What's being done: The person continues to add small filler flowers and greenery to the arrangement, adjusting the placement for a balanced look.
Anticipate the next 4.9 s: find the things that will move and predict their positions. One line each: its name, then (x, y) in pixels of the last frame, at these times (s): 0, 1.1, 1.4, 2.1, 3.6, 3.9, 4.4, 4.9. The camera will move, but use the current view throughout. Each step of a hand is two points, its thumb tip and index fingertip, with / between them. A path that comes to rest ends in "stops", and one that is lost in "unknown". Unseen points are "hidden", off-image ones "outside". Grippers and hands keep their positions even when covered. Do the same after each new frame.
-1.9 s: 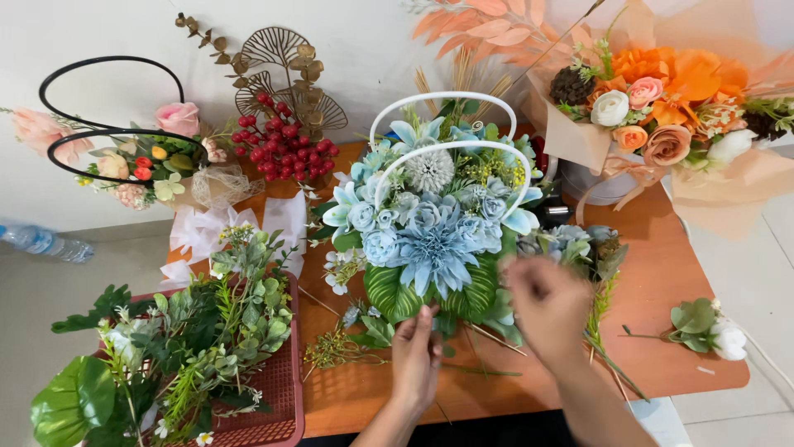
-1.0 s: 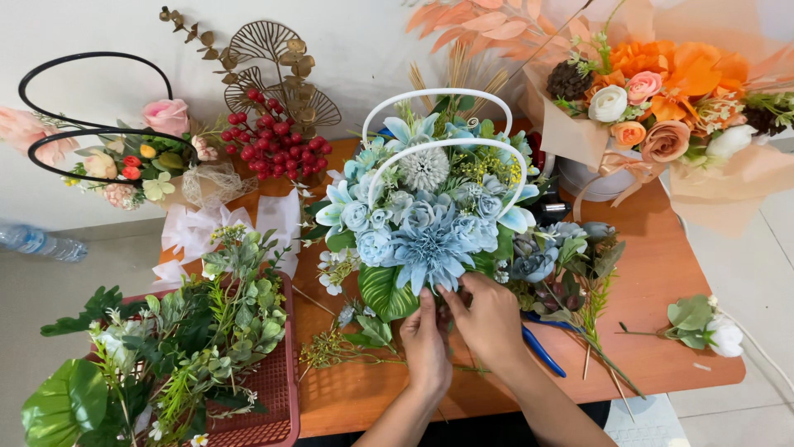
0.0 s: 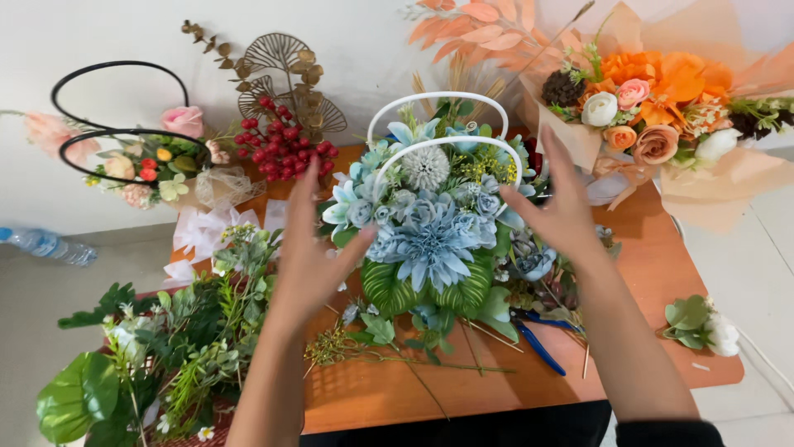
left hand: (377, 225)/(315, 156) (325, 151)/(350, 144) (313, 152)/(348, 149) (373, 154)/(366, 106) (403, 300)/(377, 292) (418, 304)/(394, 293) (383, 202)/(328, 148) (366, 168)/(359, 135)
right hand: (505, 187)/(545, 125) (449, 186)/(419, 149) (434, 195)/(407, 157) (475, 169)/(493, 118) (489, 280)/(507, 276) (490, 280)/(504, 276) (506, 195)/(541, 142) (482, 181)/(517, 130)

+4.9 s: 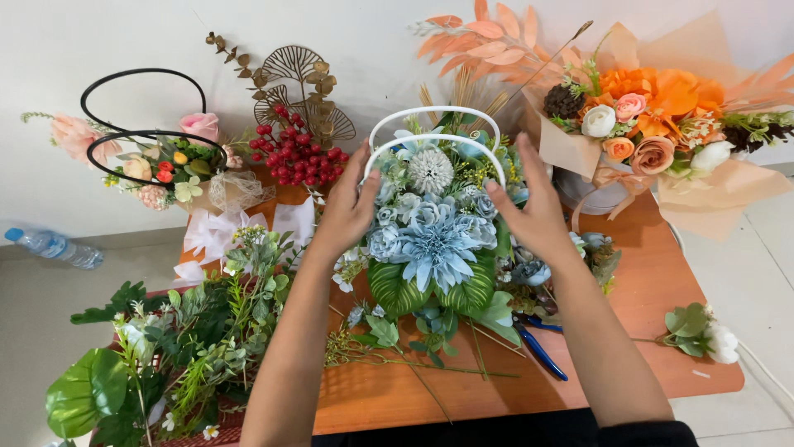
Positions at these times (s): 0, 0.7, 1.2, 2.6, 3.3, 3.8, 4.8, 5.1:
blue flower basket with white handles: (434, 214) (435, 223) (437, 235) (403, 206) stops
left hand: (376, 170)/(370, 139) (433, 161)/(453, 158) (453, 113)/(460, 125) (374, 262)/(386, 250) (391, 277)/(385, 250) (367, 241)/(376, 232) (381, 247)/(362, 215) (381, 242)/(360, 208)
right hand: (487, 184)/(520, 136) (469, 160)/(509, 89) (563, 164)/(578, 117) (424, 262)/(413, 244) (429, 259)/(421, 230) (422, 222)/(385, 206) (398, 244)/(388, 242) (410, 238)/(387, 229)

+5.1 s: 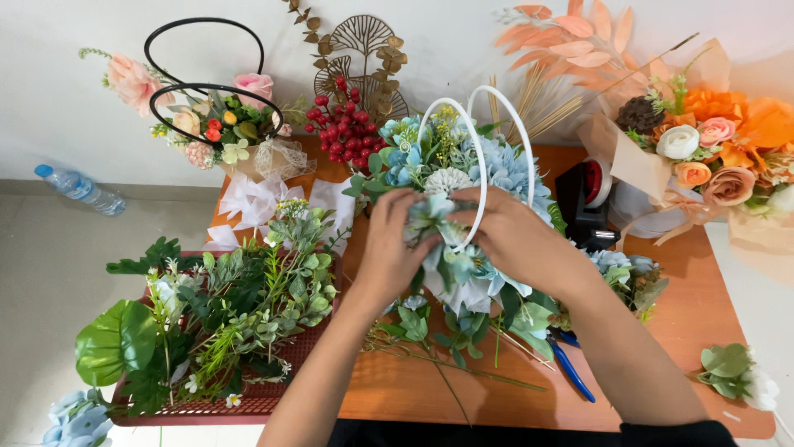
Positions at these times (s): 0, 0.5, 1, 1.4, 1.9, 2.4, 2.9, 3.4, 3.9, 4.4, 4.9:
blue flower basket with white handles: (459, 202) (459, 202) (459, 202) (459, 202) (459, 202) (459, 202) (459, 202) (460, 199) (496, 190) (509, 192) (509, 192)
left hand: (439, 236)/(422, 197) (444, 245)/(440, 220) (422, 247)/(373, 223) (420, 274)/(420, 267) (436, 257)/(424, 267) (438, 255)/(419, 242) (391, 251)/(377, 226) (440, 258)/(445, 239) (414, 253)/(405, 220) (447, 266)/(466, 232) (437, 258)/(466, 238)
right hand: (474, 236)/(451, 224) (478, 272)/(474, 263) (451, 269)/(441, 252) (435, 287)/(443, 302) (438, 289)/(446, 304) (432, 300)/(439, 298) (491, 265)/(509, 246) (481, 180)/(475, 168) (557, 187)/(542, 181) (496, 275)/(489, 250) (486, 269)/(479, 263)

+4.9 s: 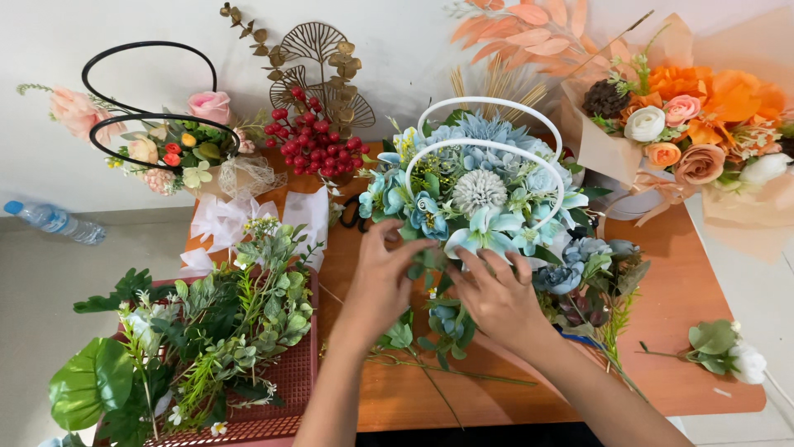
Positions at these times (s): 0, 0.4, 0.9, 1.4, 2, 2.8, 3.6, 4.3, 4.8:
left hand: (406, 269)/(433, 247) (405, 251)/(405, 240) (401, 256)/(392, 241) (421, 249)/(419, 237) (411, 224)/(406, 206) (424, 223)/(418, 223) (426, 219)/(424, 204) (429, 215)/(442, 209) (438, 222)/(448, 199)
right hand: (457, 275)/(450, 271) (431, 275)/(445, 241) (427, 279)/(441, 281) (422, 279)/(431, 277) (431, 225)/(437, 205) (455, 215)/(448, 204) (447, 218)/(452, 197) (467, 223)/(462, 232) (464, 239)/(465, 245)

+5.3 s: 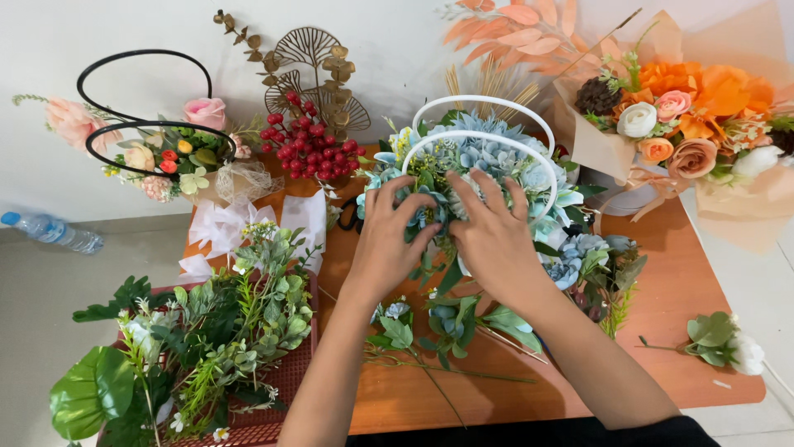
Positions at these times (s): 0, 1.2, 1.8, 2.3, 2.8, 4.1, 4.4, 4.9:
left hand: (435, 224)/(435, 203) (367, 252)/(366, 237) (449, 243)/(449, 239) (448, 237)/(443, 229) (446, 252)/(443, 245) (443, 259)/(440, 257) (439, 269)/(434, 253) (445, 274)/(438, 249)
right hand: (452, 226)/(460, 233) (499, 304)/(492, 306) (445, 278)/(444, 263) (448, 277)/(452, 264) (461, 266)/(462, 261) (468, 267)/(473, 268) (480, 278)/(479, 273) (495, 294)/(484, 285)

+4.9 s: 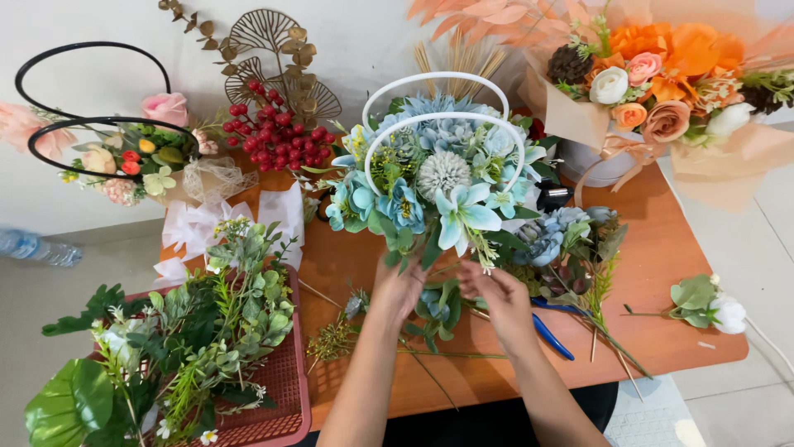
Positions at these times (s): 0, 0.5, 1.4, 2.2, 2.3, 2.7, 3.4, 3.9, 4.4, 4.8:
left hand: (424, 256)/(415, 231) (411, 243)/(416, 221) (424, 252)/(426, 254) (423, 265)/(391, 240) (408, 263)/(387, 245) (427, 227)/(430, 213) (435, 223)/(445, 209) (451, 239)/(440, 215) (410, 250)/(418, 231) (395, 215)/(395, 196)
right hand: (474, 273)/(464, 265) (457, 246)/(463, 240) (478, 238)/(484, 239) (503, 212)/(510, 209) (508, 212)/(514, 211) (471, 214)/(488, 190) (502, 204)/(497, 190) (474, 228)/(471, 213) (450, 239)/(416, 217) (432, 222)/(419, 210)

